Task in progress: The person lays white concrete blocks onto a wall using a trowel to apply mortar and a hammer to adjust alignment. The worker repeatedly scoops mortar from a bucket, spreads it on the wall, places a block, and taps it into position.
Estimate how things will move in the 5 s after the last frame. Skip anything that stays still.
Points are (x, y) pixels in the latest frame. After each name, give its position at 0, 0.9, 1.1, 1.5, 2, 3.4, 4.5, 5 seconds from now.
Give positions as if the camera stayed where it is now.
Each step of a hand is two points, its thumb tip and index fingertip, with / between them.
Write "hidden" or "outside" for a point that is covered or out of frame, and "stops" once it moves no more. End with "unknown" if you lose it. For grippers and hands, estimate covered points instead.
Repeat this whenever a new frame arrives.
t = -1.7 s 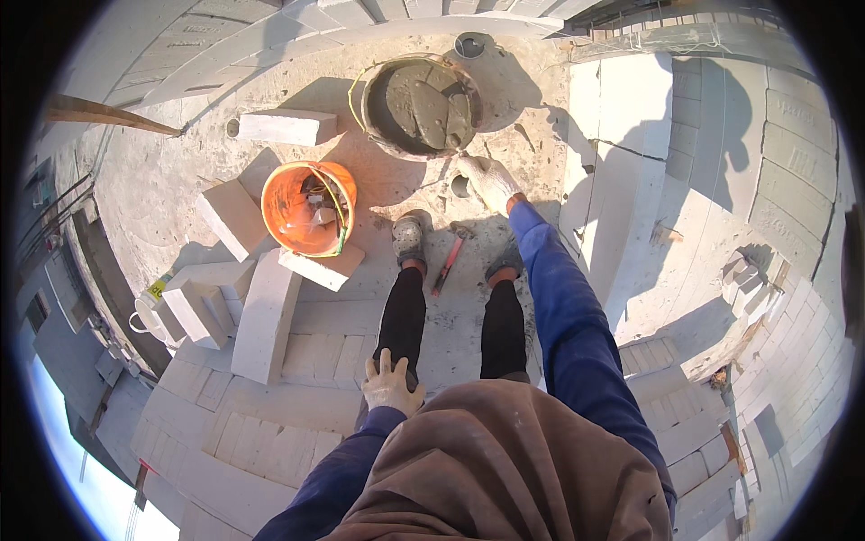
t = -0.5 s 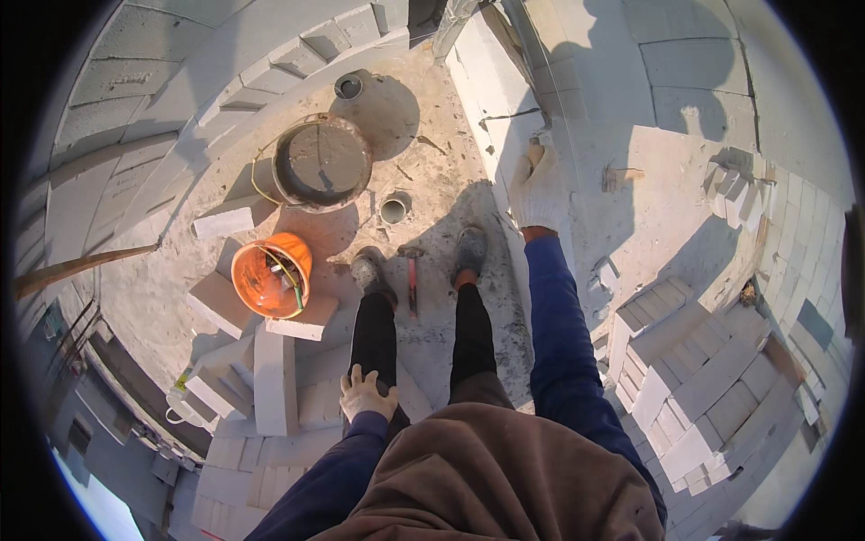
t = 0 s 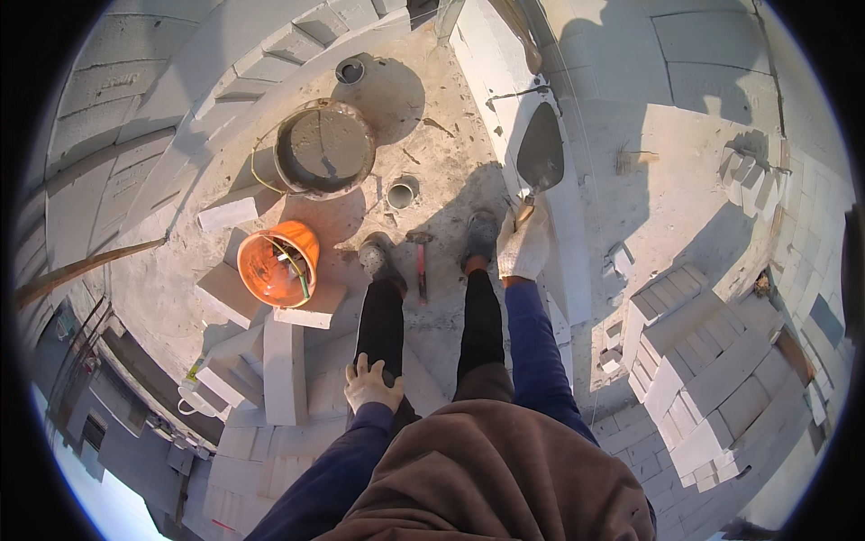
steel trowel with wooden handle: (537, 165) (356, 157) (349, 168) (477, 146) (565, 210) (538, 183) (557, 266) (377, 152)
left hand: (398, 382)/(380, 363) (406, 394)/(392, 378) (405, 392)/(390, 377) (395, 381)/(377, 363) (391, 375)/(372, 356) (388, 372)/(370, 352) (392, 377)/(374, 358) (403, 388)/(388, 373)
right hand: (512, 215)/(534, 205) (357, 171)/(371, 164) (361, 183)/(366, 189) (485, 212)/(481, 211) (549, 256)/(565, 246) (517, 203)/(513, 206) (540, 287)/(530, 288) (390, 187)/(403, 176)

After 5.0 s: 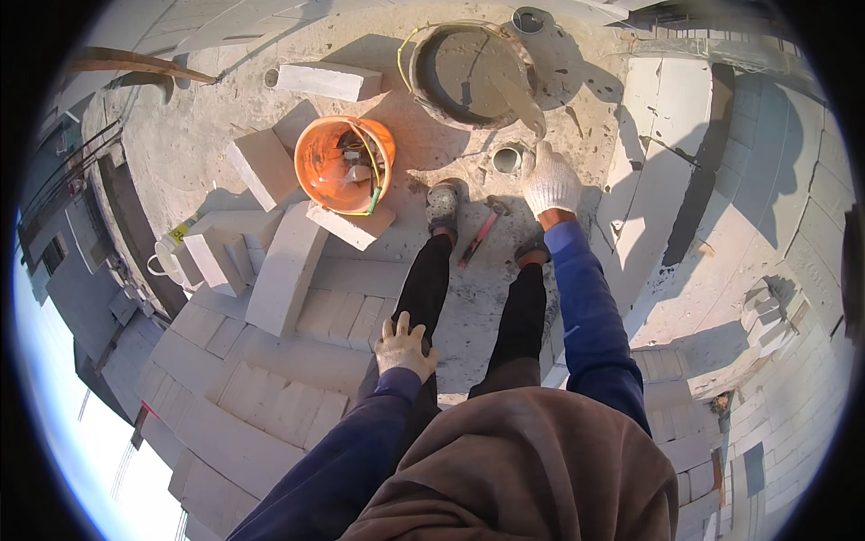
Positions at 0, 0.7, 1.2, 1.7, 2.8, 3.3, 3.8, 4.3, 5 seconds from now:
steel trowel with wooden handle: (526, 112) (545, 147) (651, 305) (639, 293) (509, 103) (503, 138) stops
left hand: (432, 351)/(420, 329) (420, 345)/(409, 321) (426, 343)/(413, 319) (427, 341)/(416, 315) (439, 354)/(427, 333) (442, 344)/(423, 320) (350, 368)/(349, 358) outside outside
right hand: (529, 155)/(543, 151) (541, 196)/(531, 194) (619, 324)/(626, 323) (610, 307)/(602, 297) (518, 140)/(527, 129) (565, 258)/(603, 217) (618, 343)/(644, 313) (325, 312)/(333, 233) outside

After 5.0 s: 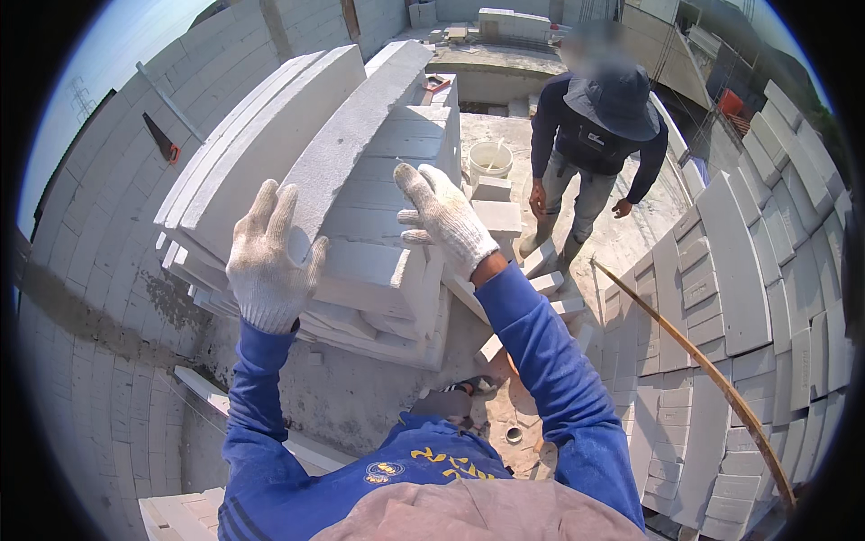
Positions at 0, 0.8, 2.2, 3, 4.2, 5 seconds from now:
long white concrete block: (345, 139) (377, 203) outside (550, 536) (543, 530) (538, 533)
left hand: (314, 249)/(293, 193) (327, 152)/(328, 162) (488, 404)/(478, 395) (427, 400)/(422, 377) stops
right hand: (401, 177)/(409, 180) (407, 166)/(428, 181) outside (547, 534)/outside (549, 526)/(544, 540) (549, 527)/(547, 539)

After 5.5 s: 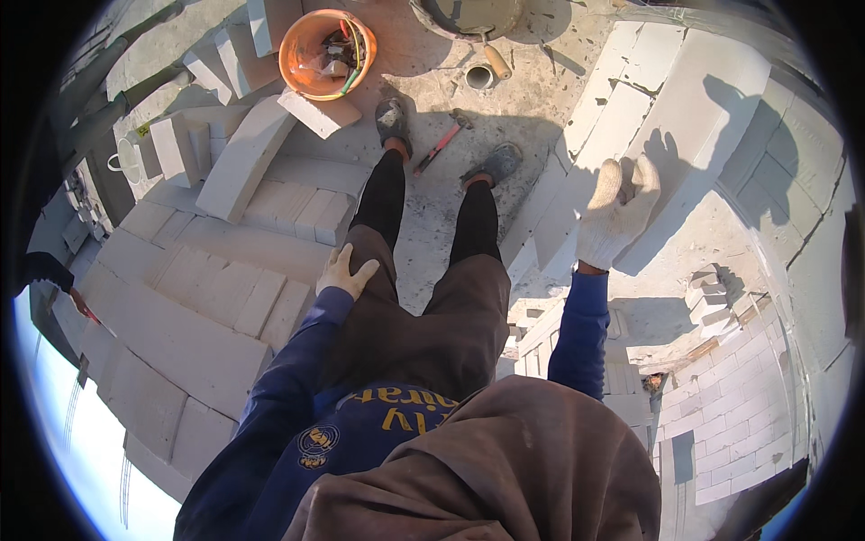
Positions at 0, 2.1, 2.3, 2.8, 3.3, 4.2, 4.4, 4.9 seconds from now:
red-handled hammer: (443, 141) (651, 268) (642, 275) (565, 247) (558, 211) (554, 206) (568, 179) (562, 177)
left hand: (375, 265)/(344, 243) (633, 76)/(613, 55) (617, 22)/(609, 16) (399, 180)/(404, 146) unknown
right hand: (599, 162)/(634, 161) (603, 299)/(600, 290) (592, 306)/(585, 298) (542, 253)/(536, 255) (515, 252)/(523, 255) (512, 207)/(510, 215) (522, 186)/(517, 196) (518, 204)/(511, 208)

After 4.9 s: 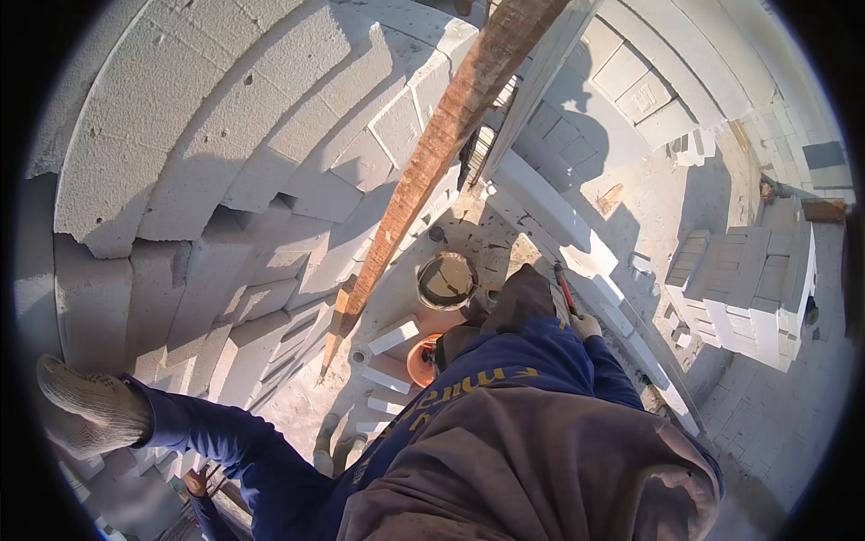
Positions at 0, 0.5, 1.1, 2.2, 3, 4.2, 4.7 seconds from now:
red-handled hammer: (566, 291) (623, 276) (620, 235) (615, 237) (642, 282) (593, 284) (628, 264)
long white concrete block: (554, 210) (554, 210) (554, 210) (554, 210) (554, 210) (584, 228) (583, 231)
left hand: (54, 359)/(42, 365) (493, 214)/(467, 193) (512, 168)/(494, 160) (522, 175)/(510, 169) (558, 184)/(547, 173) (570, 210)/(568, 189) (561, 207)/(563, 187)
right hand: (571, 316)/(575, 318) (633, 311)/(634, 310) (637, 265)/(634, 265) (635, 260)/(637, 258) (646, 303)/(649, 299) (611, 305)/(612, 299) (641, 284)/(643, 284)

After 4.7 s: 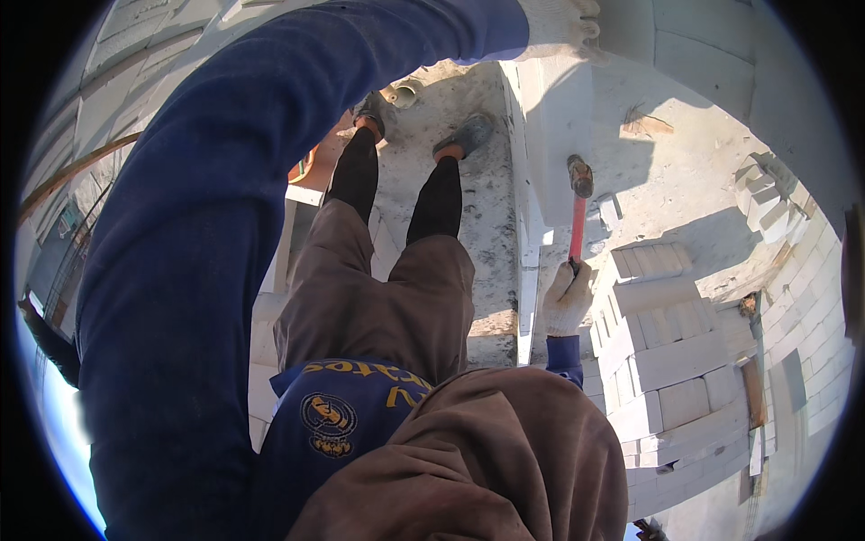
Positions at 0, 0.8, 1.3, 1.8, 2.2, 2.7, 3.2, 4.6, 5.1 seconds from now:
red-handled hammer: (578, 216) outside (632, 72) (569, 248) (584, 225) (612, 219) (615, 95) (581, 156) (529, 256)
long white concrete block: (557, 108) (560, 52) (549, 51) (555, 29) stops
left hand: (556, 43)/(588, 24) (568, 50)/(583, 56) (563, 56)/(605, 62) outside outside outside outside outside unknown
right hand: (565, 264)/(570, 263) (613, 61)/(613, 52) (585, 120)/(597, 132) (533, 262)/(534, 270) (539, 255)/(538, 263) (544, 235)/(541, 247) (547, 127)/(545, 139) (523, 199)/(539, 198) (500, 299)/(500, 300)

